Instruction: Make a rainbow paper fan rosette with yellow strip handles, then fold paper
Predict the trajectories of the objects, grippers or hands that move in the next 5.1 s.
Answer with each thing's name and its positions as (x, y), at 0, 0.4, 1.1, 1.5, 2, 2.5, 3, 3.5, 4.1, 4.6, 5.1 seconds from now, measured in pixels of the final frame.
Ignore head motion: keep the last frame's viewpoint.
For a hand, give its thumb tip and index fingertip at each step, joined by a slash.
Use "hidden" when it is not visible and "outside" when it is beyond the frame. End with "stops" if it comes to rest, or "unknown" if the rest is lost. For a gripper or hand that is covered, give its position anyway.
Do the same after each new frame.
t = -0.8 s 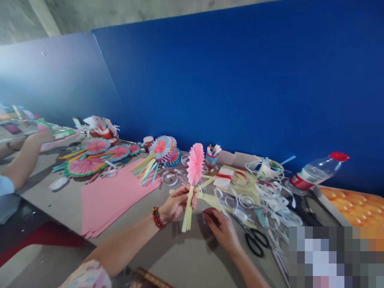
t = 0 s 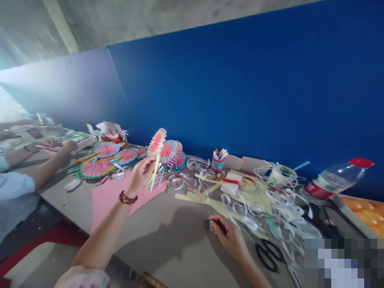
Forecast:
rainbow paper fan with yellow handles: (157, 145) (172, 145) (170, 141) (165, 141) (172, 146) (168, 143) (180, 213) (174, 217) (132, 200) stops
left hand: (157, 164)/(158, 161) (158, 172)/(162, 168) (156, 154)/(159, 153) (161, 155)/(162, 153) (161, 160)/(164, 159) (161, 159)/(163, 159) (157, 220)/(158, 222) (152, 229)/(150, 232) (115, 221)/(114, 224) (114, 220)/(114, 218) (110, 221)/(110, 222)

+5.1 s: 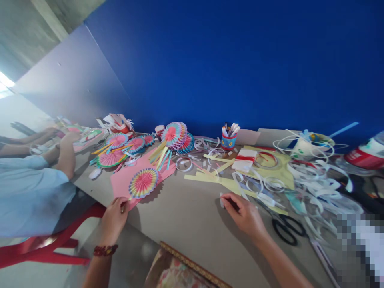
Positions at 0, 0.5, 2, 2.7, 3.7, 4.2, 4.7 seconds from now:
small white paper strip: (222, 201) (223, 201) hidden (225, 184) hidden hidden hidden
left hand: (128, 202)/(128, 202) (126, 201)/(127, 201) (229, 192)/(229, 188) (225, 184)/(228, 183) (228, 191)/(232, 191) stops
right hand: (224, 199)/(222, 201) (224, 200)/(222, 202) (235, 200)/(230, 201) (234, 194)/(231, 187) (235, 195)/(233, 191) (233, 195)/(230, 191) (233, 195)/(232, 198)

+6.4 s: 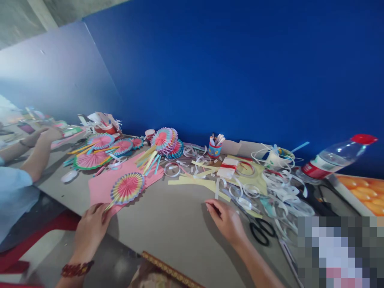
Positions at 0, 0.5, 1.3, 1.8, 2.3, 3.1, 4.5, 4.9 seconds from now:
rainbow paper fan with yellow handles: hidden (126, 188) (164, 125) (170, 127) (170, 134) stops
right hand: (210, 205)/(206, 206) (209, 205)/(205, 205) (208, 206)/(205, 207) (207, 207)/(205, 207) (208, 206)/(204, 207) (207, 207)/(204, 208) (215, 203)/(213, 199) (216, 204)/(212, 202)

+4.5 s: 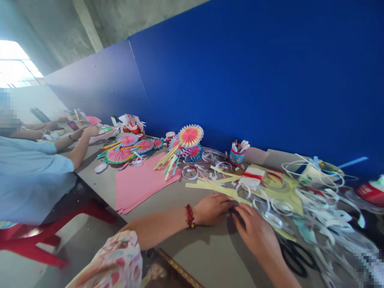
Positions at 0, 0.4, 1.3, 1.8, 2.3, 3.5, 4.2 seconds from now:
pack of yellow square paper: (278, 190) (278, 190) (278, 190) (278, 190) (278, 182) (287, 192) (293, 191)
left hand: (229, 213)/(236, 206) (229, 217)/(236, 212) (270, 196)/(277, 197) (270, 198)/(269, 200) (271, 188)/(274, 192) (286, 194)/(283, 196) (285, 199)/(289, 196)
right hand: (236, 213)/(233, 209) (238, 214)/(233, 212) (230, 218)/(229, 220) (228, 223)/(229, 222) (236, 214)/(235, 218) (289, 202)/(284, 202) (294, 204)/(289, 202)

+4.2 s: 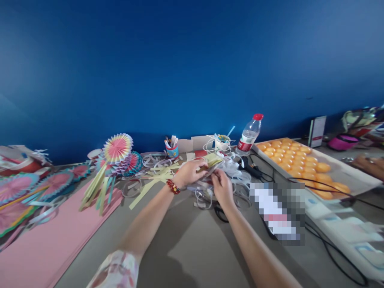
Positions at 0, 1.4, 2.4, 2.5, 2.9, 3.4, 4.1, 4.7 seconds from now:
pack of yellow square paper: (210, 164) (200, 158) (191, 172) (190, 170) (175, 192) (166, 191) (164, 188) (170, 194)
left hand: (207, 173)/(209, 169) (200, 177)/(205, 172) (189, 186)/(185, 191) (189, 192)/(191, 191) (158, 183)/(150, 168) (153, 193)/(154, 188) (150, 193)/(152, 189) (156, 199)/(158, 192)
right hand: (212, 174)/(210, 173) (209, 182)/(208, 177) (198, 195)/(197, 186) (200, 193)/(199, 187) (199, 194)/(194, 187) (189, 193)/(183, 188) (194, 189)/(189, 187) (185, 193)/(183, 189)

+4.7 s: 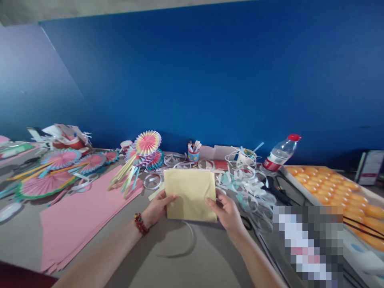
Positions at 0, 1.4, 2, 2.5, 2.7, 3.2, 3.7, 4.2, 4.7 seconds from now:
pack of yellow square paper: (190, 195) (188, 197) (188, 197) (187, 195) (186, 196) (182, 197) stops
left hand: (177, 196)/(178, 190) (171, 188)/(174, 186) (173, 191)/(174, 187) (172, 190)/(172, 185) (172, 191)/(173, 186) (171, 191)/(173, 187) stops
right hand: (207, 198)/(204, 194) (212, 196)/(214, 206) (213, 196)/(212, 193) (212, 196)/(211, 191) (211, 199)/(209, 195) (208, 207)/(205, 210) (203, 212)/(203, 198) (206, 210)/(195, 202) (203, 214)/(194, 214)

